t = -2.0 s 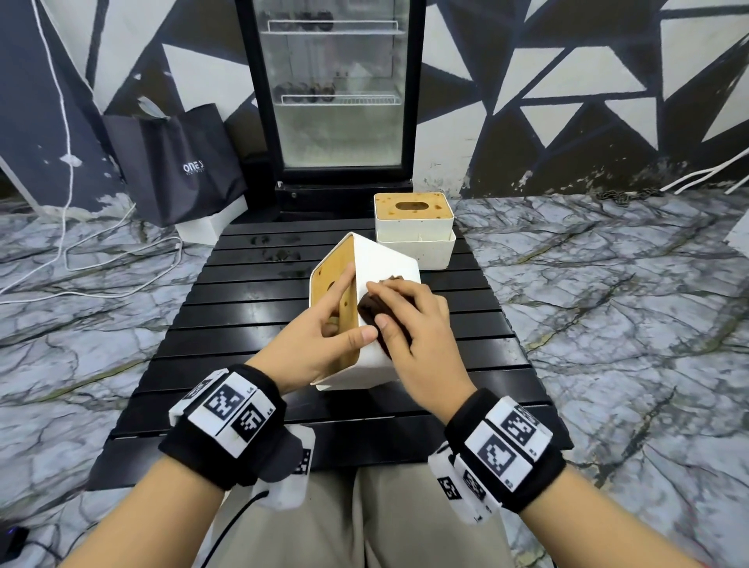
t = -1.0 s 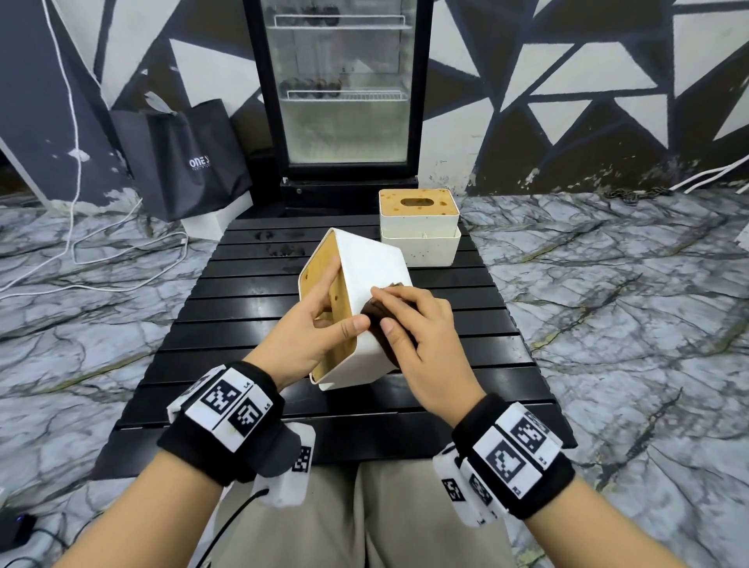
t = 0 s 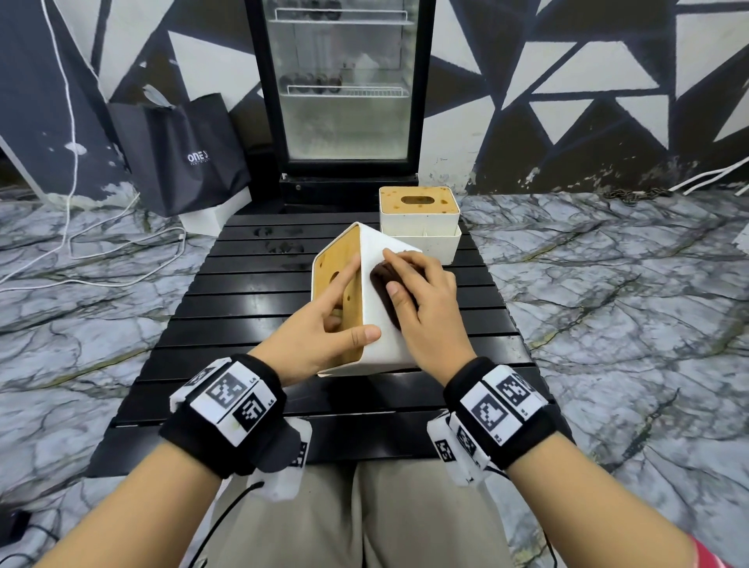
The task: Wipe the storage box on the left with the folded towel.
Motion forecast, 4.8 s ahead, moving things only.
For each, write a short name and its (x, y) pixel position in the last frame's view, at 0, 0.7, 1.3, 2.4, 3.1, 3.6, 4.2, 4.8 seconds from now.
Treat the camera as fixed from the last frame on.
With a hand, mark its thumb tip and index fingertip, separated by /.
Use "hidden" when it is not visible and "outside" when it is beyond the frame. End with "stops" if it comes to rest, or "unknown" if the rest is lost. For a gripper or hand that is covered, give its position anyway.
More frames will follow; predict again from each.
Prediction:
white storage box with wooden lid: (369, 301) (370, 304) (371, 305) (365, 299) (370, 301) (372, 312) (359, 326) (357, 311)
dark brown folded towel: (384, 281) (375, 258) (381, 246) (369, 306) (378, 253) (395, 257) (395, 296) (399, 297)
left hand: (380, 332)/(359, 252) (384, 341)/(365, 255) (373, 341)/(358, 258) (376, 333)/(355, 254) (379, 342)/(363, 256) (372, 339)/(356, 253) (362, 336)/(364, 272) (363, 317)/(337, 247)
right hand: (394, 285)/(385, 251) (386, 254)/(376, 222) (390, 243)/(382, 216) (383, 315)/(373, 278) (388, 249)/(379, 220) (401, 249)/(388, 224) (401, 283)/(385, 264) (405, 290)/(393, 269)

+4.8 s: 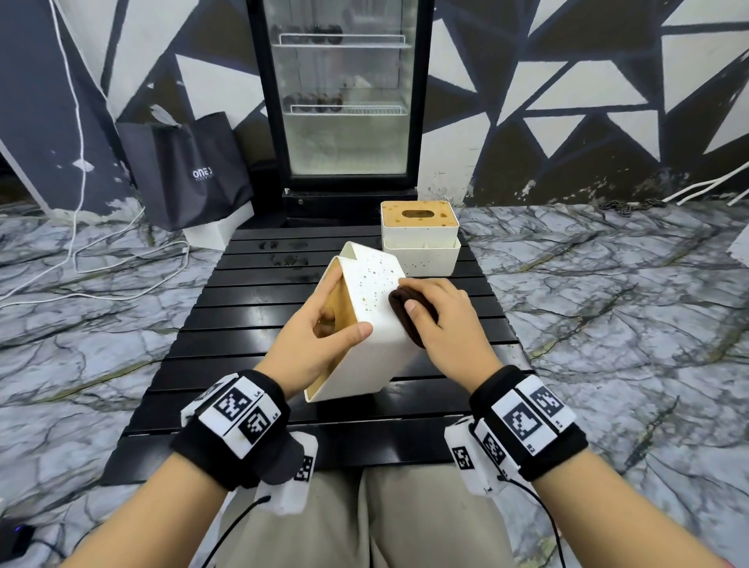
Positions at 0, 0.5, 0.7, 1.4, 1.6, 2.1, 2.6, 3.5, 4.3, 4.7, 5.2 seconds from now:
dark brown folded towel: (404, 307) (387, 313) (398, 313) (374, 313) (382, 318) (390, 306) (382, 298) (372, 286) (373, 311) (374, 312) (369, 296)
left hand: (370, 326)/(344, 260) (378, 339)/(353, 264) (381, 339)/(357, 261) (378, 333)/(353, 258) (373, 334)/(348, 260) (381, 345)/(364, 264) (382, 345)/(365, 265) (383, 341)/(359, 264) (374, 322)/(344, 255) (370, 323)/(342, 254) (372, 334)/(354, 260)
right hand: (409, 301)/(397, 281) (395, 312)/(383, 288) (406, 310)/(395, 288) (385, 312)/(373, 285) (390, 317)/(378, 291) (400, 304)/(388, 279) (392, 296)/(381, 270) (381, 287)/(373, 260) (385, 313)/(375, 286) (385, 314)/(376, 287) (380, 296)/(373, 271)

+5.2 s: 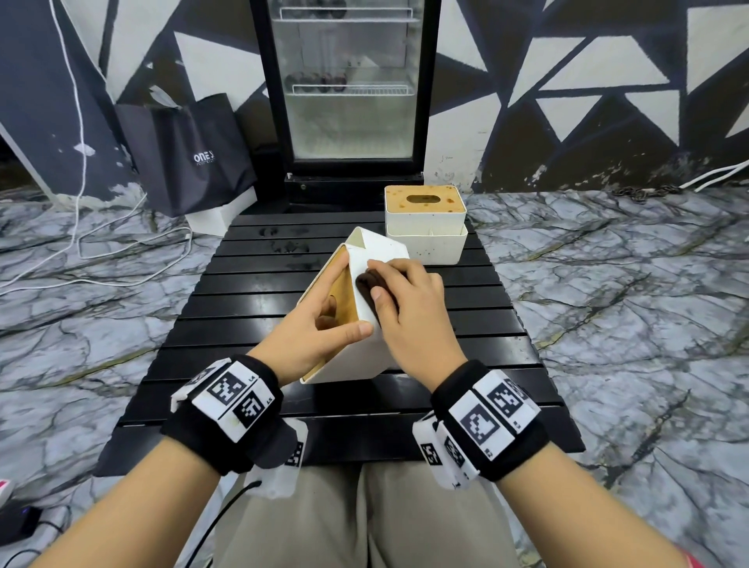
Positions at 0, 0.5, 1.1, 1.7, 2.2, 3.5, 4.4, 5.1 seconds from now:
white storage box with wooden lid: (358, 307) (356, 307) (366, 308) (372, 309) (372, 311) (368, 313) (337, 327) (391, 337)
dark brown folded towel: (369, 286) (383, 313) (395, 279) (400, 280) (397, 263) (371, 268) (360, 278) (437, 273)
left hand: (371, 326)/(353, 247) (368, 306)/(349, 250) (363, 313)/(354, 246) (367, 319)/(359, 253) (367, 328)/(358, 257) (353, 325)/(350, 259) (371, 331)/(340, 236) (363, 358)/(350, 288)
right hand: (380, 286)/(374, 259) (396, 318)/(381, 285) (404, 280)/(398, 252) (412, 278)/(403, 250) (407, 264)/(396, 233) (382, 269)/(368, 240) (365, 264)/(348, 241) (443, 261)/(428, 244)

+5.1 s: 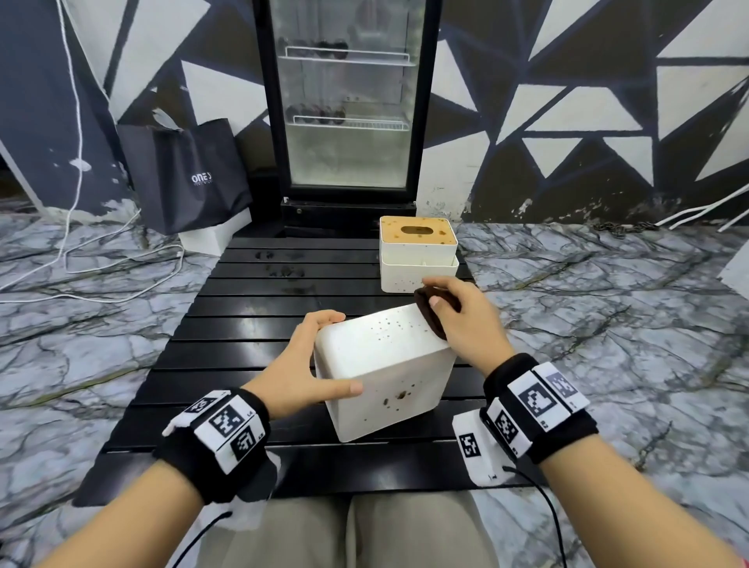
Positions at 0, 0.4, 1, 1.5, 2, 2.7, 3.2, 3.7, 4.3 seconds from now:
dark brown folded towel: (431, 306) (428, 320) (432, 324) (391, 330) (392, 327) (400, 320) (382, 328) (401, 312) (394, 338)
left hand: (359, 388)/(348, 318) (372, 373)/(364, 320) (371, 376)/(364, 322) (373, 377)/(362, 321) (373, 378)/(361, 321) (374, 378)/(362, 320) (384, 380)/(363, 323) (389, 357)/(388, 330) (385, 358)/(389, 321)
right hand: (437, 294)/(422, 277) (434, 320)/(425, 295) (437, 323)/(427, 298) (400, 329)/(389, 311) (400, 327)/(387, 308) (408, 319)/(396, 298) (386, 329)/(376, 304) (405, 313)/(390, 290) (400, 340)/(381, 317)

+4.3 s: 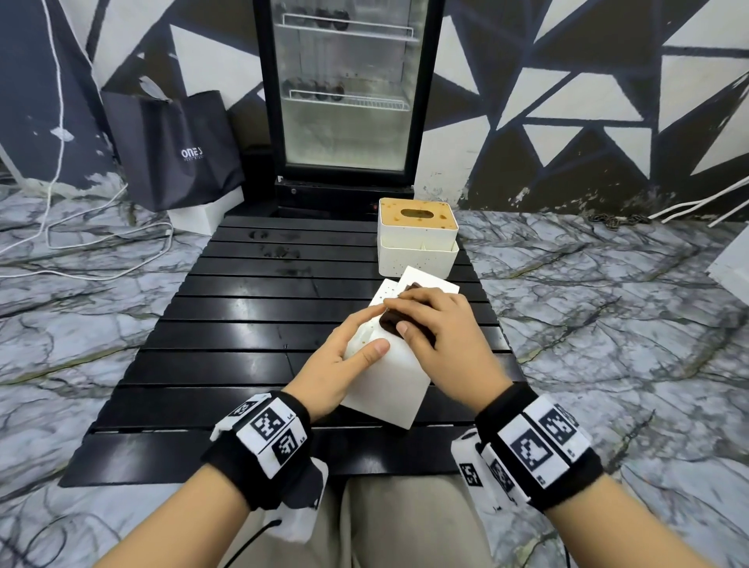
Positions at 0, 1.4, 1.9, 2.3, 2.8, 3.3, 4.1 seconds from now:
white storage box with wooden lid: (398, 349) (393, 353) (394, 352) (395, 352) (405, 352) (387, 337) (352, 322)
dark brown folded towel: (396, 321) (410, 292) (396, 327) (406, 286) (460, 269) (443, 313) (362, 309)
left hand: (387, 341)/(391, 303) (382, 345)/(387, 309) (379, 344)/(387, 309) (379, 343)/(386, 308) (408, 349)/(406, 299) (398, 332)/(375, 280) (342, 297)/(325, 271)
right hand: (402, 323)/(383, 299) (416, 292)/(403, 271) (405, 324)/(383, 302) (414, 282)/(398, 265) (463, 256)/(451, 239) (450, 295)/(441, 277) (366, 315)/(367, 279)

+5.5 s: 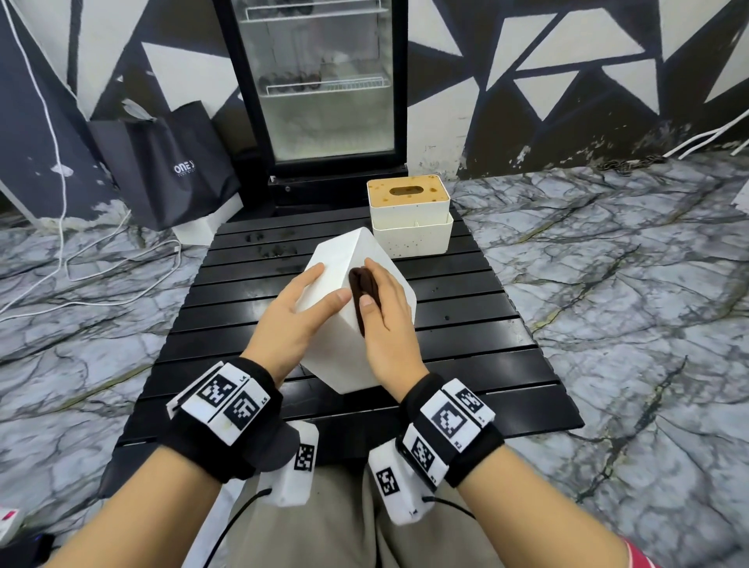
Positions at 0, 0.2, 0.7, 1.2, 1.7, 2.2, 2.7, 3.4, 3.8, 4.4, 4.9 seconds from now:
white storage box with wooden lid: (353, 310) (356, 312) (358, 311) (354, 311) (354, 310) (353, 310) (351, 312) (356, 314) (370, 330) stops
dark brown folded towel: (362, 289) (374, 294) (378, 271) (387, 265) (375, 293) (362, 289) (369, 264) (380, 285) (399, 253) (368, 297) (373, 294)
left hand: (348, 289)/(327, 259) (348, 292)/(328, 260) (353, 291)/(334, 259) (348, 292)/(331, 257) (346, 290)/(329, 259) (348, 290)/(327, 259) (359, 291)/(330, 259) (366, 293)/(337, 260) (394, 328)/(362, 266) (400, 341)/(384, 274) (397, 344)/(382, 267)
right hand: (368, 297)/(366, 260) (377, 301)/(379, 266) (379, 278)/(384, 243) (390, 271)/(391, 241) (377, 303)/(381, 268) (364, 300)/(363, 260) (371, 274)/(369, 240) (373, 290)/(375, 254) (400, 258)/(394, 218) (379, 297)/(357, 274) (383, 295)/(360, 272)

